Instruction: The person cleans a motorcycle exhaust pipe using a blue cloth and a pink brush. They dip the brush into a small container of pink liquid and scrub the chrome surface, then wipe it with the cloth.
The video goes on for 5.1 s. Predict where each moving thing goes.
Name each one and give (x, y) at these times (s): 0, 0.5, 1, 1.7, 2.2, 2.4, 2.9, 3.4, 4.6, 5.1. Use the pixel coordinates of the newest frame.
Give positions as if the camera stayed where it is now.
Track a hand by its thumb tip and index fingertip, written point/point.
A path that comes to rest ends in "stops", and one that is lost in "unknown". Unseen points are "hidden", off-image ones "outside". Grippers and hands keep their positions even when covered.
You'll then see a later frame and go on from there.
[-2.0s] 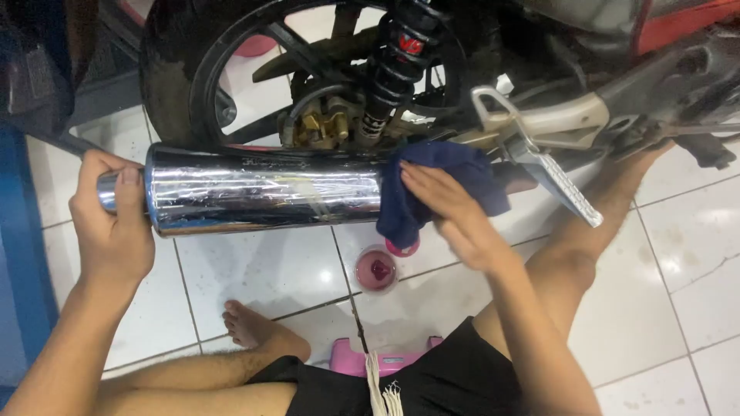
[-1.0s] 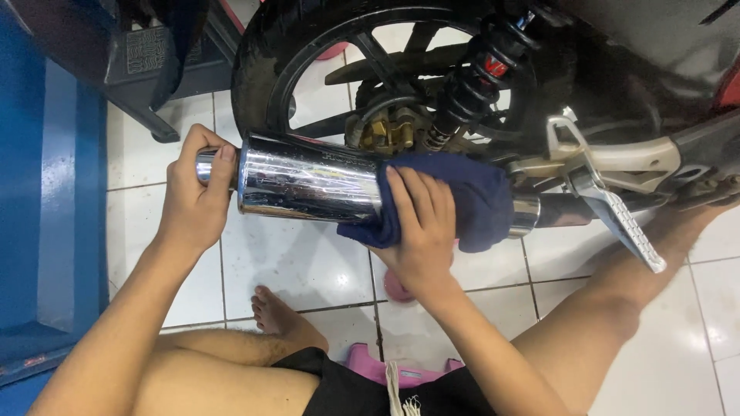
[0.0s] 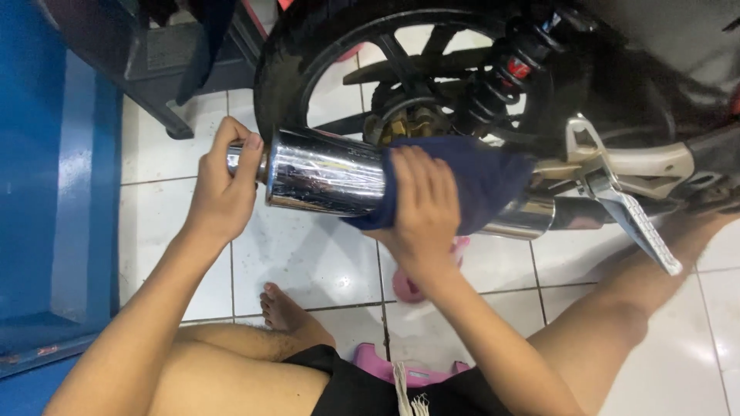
dark blue cloth: (445, 183) (422, 184) (392, 177) (329, 180) (348, 180) (371, 186) (309, 183) (312, 184) (330, 193) (333, 193)
right hand: (365, 217)/(391, 151) (341, 203)/(365, 150) (331, 195)/(330, 139) (333, 239)/(268, 206) (291, 230)/(312, 125) (423, 218)/(355, 154) (299, 209)/(290, 139) (277, 207)/(298, 129) (304, 220)/(330, 122) (341, 187)/(346, 131)

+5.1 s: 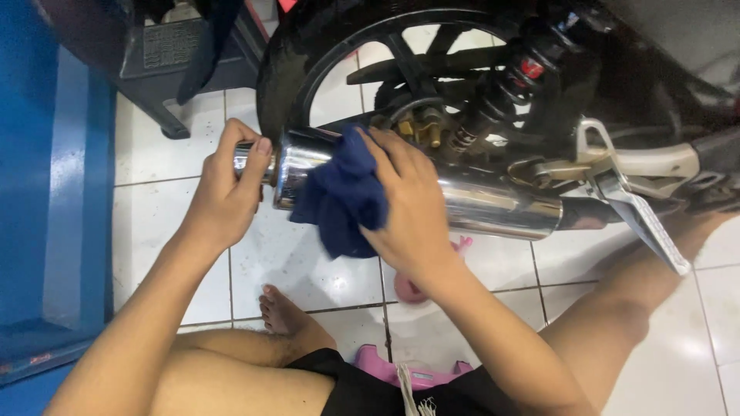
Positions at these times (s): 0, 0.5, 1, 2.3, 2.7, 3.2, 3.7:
dark blue cloth: (345, 196) (406, 196) (451, 196) (533, 218) (550, 225) (561, 227) (555, 224)
left hand: (266, 141)/(259, 158) (263, 140)/(269, 158) (261, 142)/(261, 158) (245, 148)/(248, 152) (240, 146)/(245, 154) (223, 153)/(237, 164) (214, 157)/(225, 175)
right hand: (352, 190)/(358, 133) (386, 231)/(406, 144) (402, 214)/(434, 150) (515, 232)/(514, 207) (505, 233)/(541, 209) (502, 244)/(560, 205) (503, 234)/(566, 203)

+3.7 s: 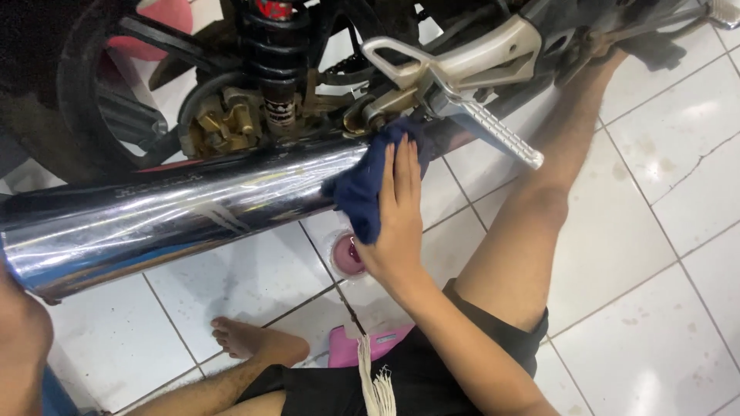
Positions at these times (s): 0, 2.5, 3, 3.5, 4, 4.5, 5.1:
dark blue cloth: (372, 179) (396, 218) stops
pink spray bottle: hidden (366, 217) (391, 244) (375, 263) (359, 271) (358, 271) (315, 298)
right hand: (353, 200)/(390, 146) (360, 222)/(362, 201) (387, 233)/(385, 228) (369, 250)/(363, 249) (344, 257)/(339, 257) (340, 255)/(337, 254) (287, 285)/(287, 288)

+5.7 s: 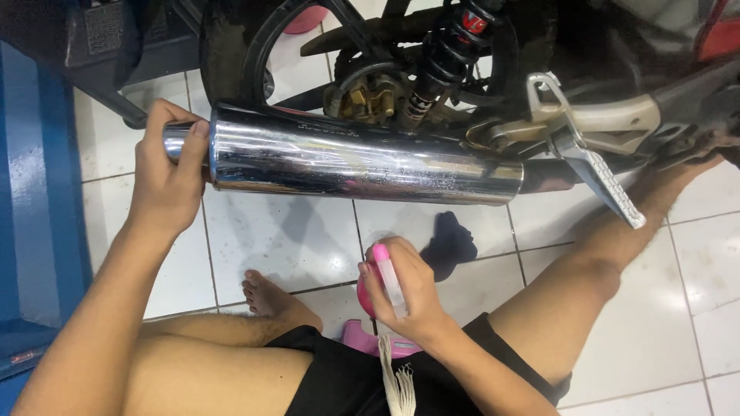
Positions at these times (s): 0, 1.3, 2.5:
pink spray bottle: (379, 283) (308, 288) (388, 271)
right hand: (364, 264)/(367, 267) (278, 270)/(298, 280) (372, 245)/(372, 252)

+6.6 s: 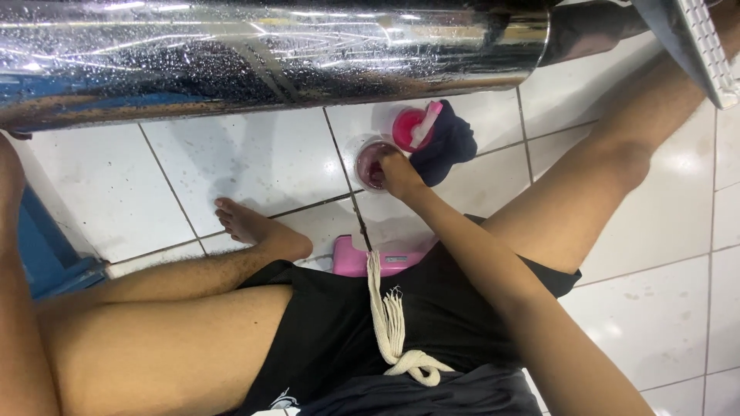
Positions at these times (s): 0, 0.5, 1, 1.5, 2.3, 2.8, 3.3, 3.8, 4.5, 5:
small dark pink scrubbing pad: (377, 172) (376, 167) (376, 169) (375, 171) (386, 171) (426, 136) (380, 67) (344, 53) (361, 94) (405, 51)
right hand: (378, 177)/(376, 161) (378, 170)/(373, 160) (380, 173)/(374, 158) (367, 178)/(363, 171) (385, 178)/(379, 163) (409, 148)/(433, 120) (372, 103)/(374, 96) (338, 84)/(347, 51) (352, 111)/(357, 84) (411, 81)/(410, 38)

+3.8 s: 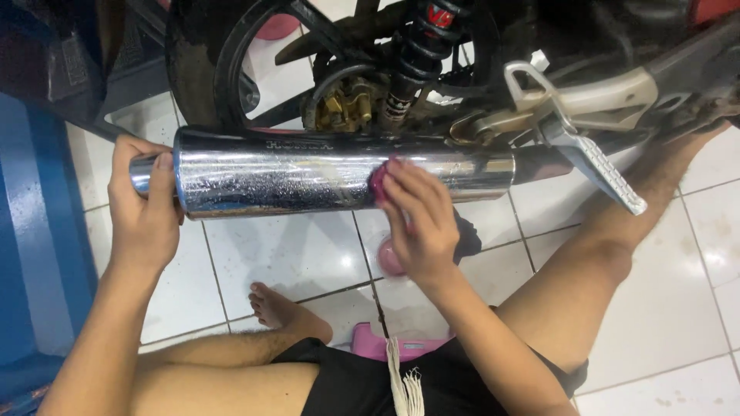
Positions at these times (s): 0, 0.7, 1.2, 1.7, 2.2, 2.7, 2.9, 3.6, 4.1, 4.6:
small dark pink scrubbing pad: (383, 183) (392, 204) (418, 182) (397, 171) (407, 187) (420, 172) (389, 194) (457, 175) (489, 180) (485, 181)
left hand: (165, 153)/(167, 164) (164, 155)/(166, 165) (166, 154)/(169, 164) (165, 157)/(168, 168) (163, 156)/(166, 166) (161, 157)/(165, 170) (159, 158)/(162, 168) (159, 160)/(161, 166) (157, 160)/(159, 169) (127, 156)/(156, 166)
right hand: (377, 198)/(385, 182) (385, 213)/(390, 199) (422, 197)/(421, 176) (397, 184)/(391, 163) (403, 202)/(404, 184) (413, 179)/(419, 154) (376, 208)/(385, 186) (441, 187)/(447, 171) (480, 195)/(483, 183) (469, 199)/(477, 185)

